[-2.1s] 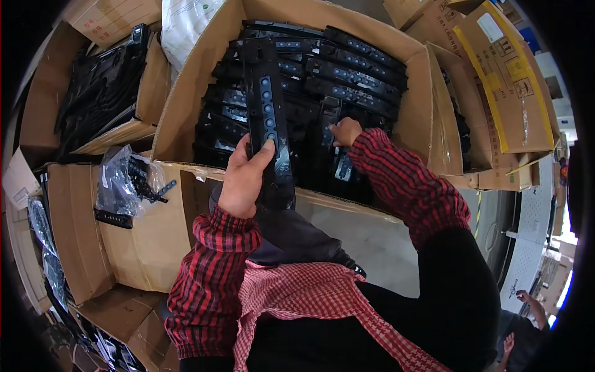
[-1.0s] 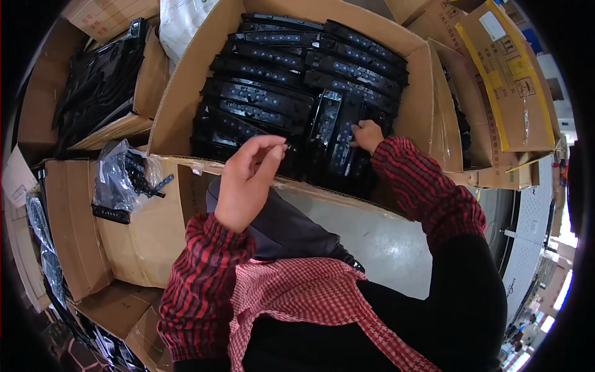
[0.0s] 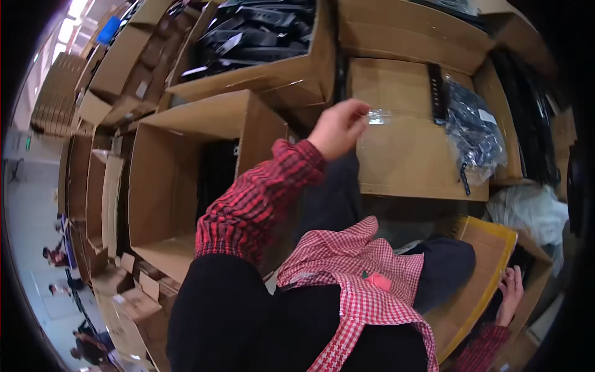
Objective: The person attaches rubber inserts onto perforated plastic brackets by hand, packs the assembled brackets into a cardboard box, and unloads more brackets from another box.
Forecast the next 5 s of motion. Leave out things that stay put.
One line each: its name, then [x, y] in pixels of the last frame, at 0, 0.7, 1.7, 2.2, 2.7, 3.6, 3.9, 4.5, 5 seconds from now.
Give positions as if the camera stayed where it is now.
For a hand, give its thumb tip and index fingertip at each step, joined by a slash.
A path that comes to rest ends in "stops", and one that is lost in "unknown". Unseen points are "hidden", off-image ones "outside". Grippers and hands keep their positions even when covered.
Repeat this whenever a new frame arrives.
black perforated bracket: [436, 92] [436, 93] [393, 60] stops
deep cardboard box of loose brackets: [200, 186] [215, 162] [239, 143] [271, 164] [327, 200] [223, 167] [186, 204] [259, 199] [266, 201]
left hand: [362, 125]/[363, 115] [235, 158]/[240, 155] [274, 155]/[271, 150] [342, 164]/[341, 152] [311, 181]/[308, 164] [257, 167]/[256, 155] [283, 188]/[288, 175] [248, 204]/[235, 224] [303, 208]/[272, 200]
right hand: [511, 275]/[513, 265] [443, 122]/[447, 120] [423, 79]/[423, 67] [414, 195]/[408, 190] [367, 225]/[365, 221] [383, 227]/[377, 224] [385, 213]/[380, 206] [395, 191]/[394, 193] [397, 184]/[396, 185]

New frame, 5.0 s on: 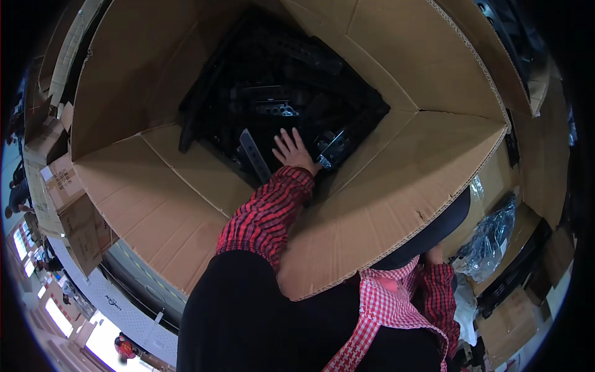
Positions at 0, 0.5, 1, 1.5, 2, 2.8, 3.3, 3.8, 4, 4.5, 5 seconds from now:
deep cardboard box of loose brackets: [284, 130] [290, 132] [288, 130] [292, 134] [280, 129] [264, 122] [254, 103] [222, 54] stops
bunch of black perforated brackets: hidden [314, 174] [317, 172] [321, 178] [312, 206] [289, 257] [294, 277] hidden [508, 342] [478, 236] [475, 244]
black perforated bracket: hidden hidden hidden hidden hidden hidden hidden hidden [366, 220] [366, 220] [388, 230]
left hand: [318, 164]/[289, 130] [321, 166]/[302, 124] [322, 164]/[316, 138] [326, 161]/[324, 159] [305, 170]/[314, 181] [296, 217]/[304, 221] [283, 217]/[295, 207] unknown
right hand: [424, 233]/[421, 231] [420, 235]/[419, 231] [453, 214]/[450, 208] [428, 232]/[432, 219] [435, 243]/[437, 203] [328, 264]/[288, 223] [310, 293]/[278, 273] unknown

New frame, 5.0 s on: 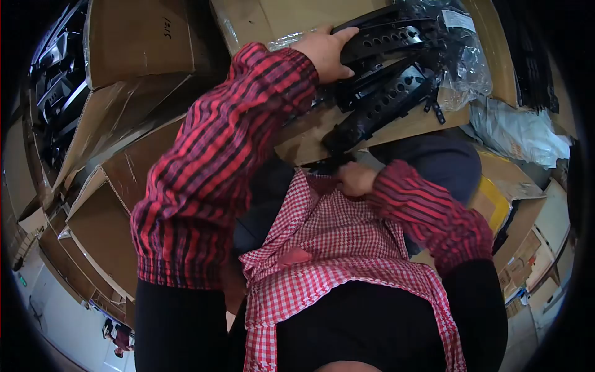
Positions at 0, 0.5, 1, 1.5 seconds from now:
bunch of black perforated brackets: [377, 93] [306, 55] stops
black perforated bracket: [390, 39] [360, 26] outside outside
black perforated bracket: [331, 166] [332, 101] stops
left hand: [349, 71]/[352, 26] [294, 40]/[292, 33] outside outside
right hand: [343, 188]/[345, 182] [368, 59]/[357, 45] outside outside

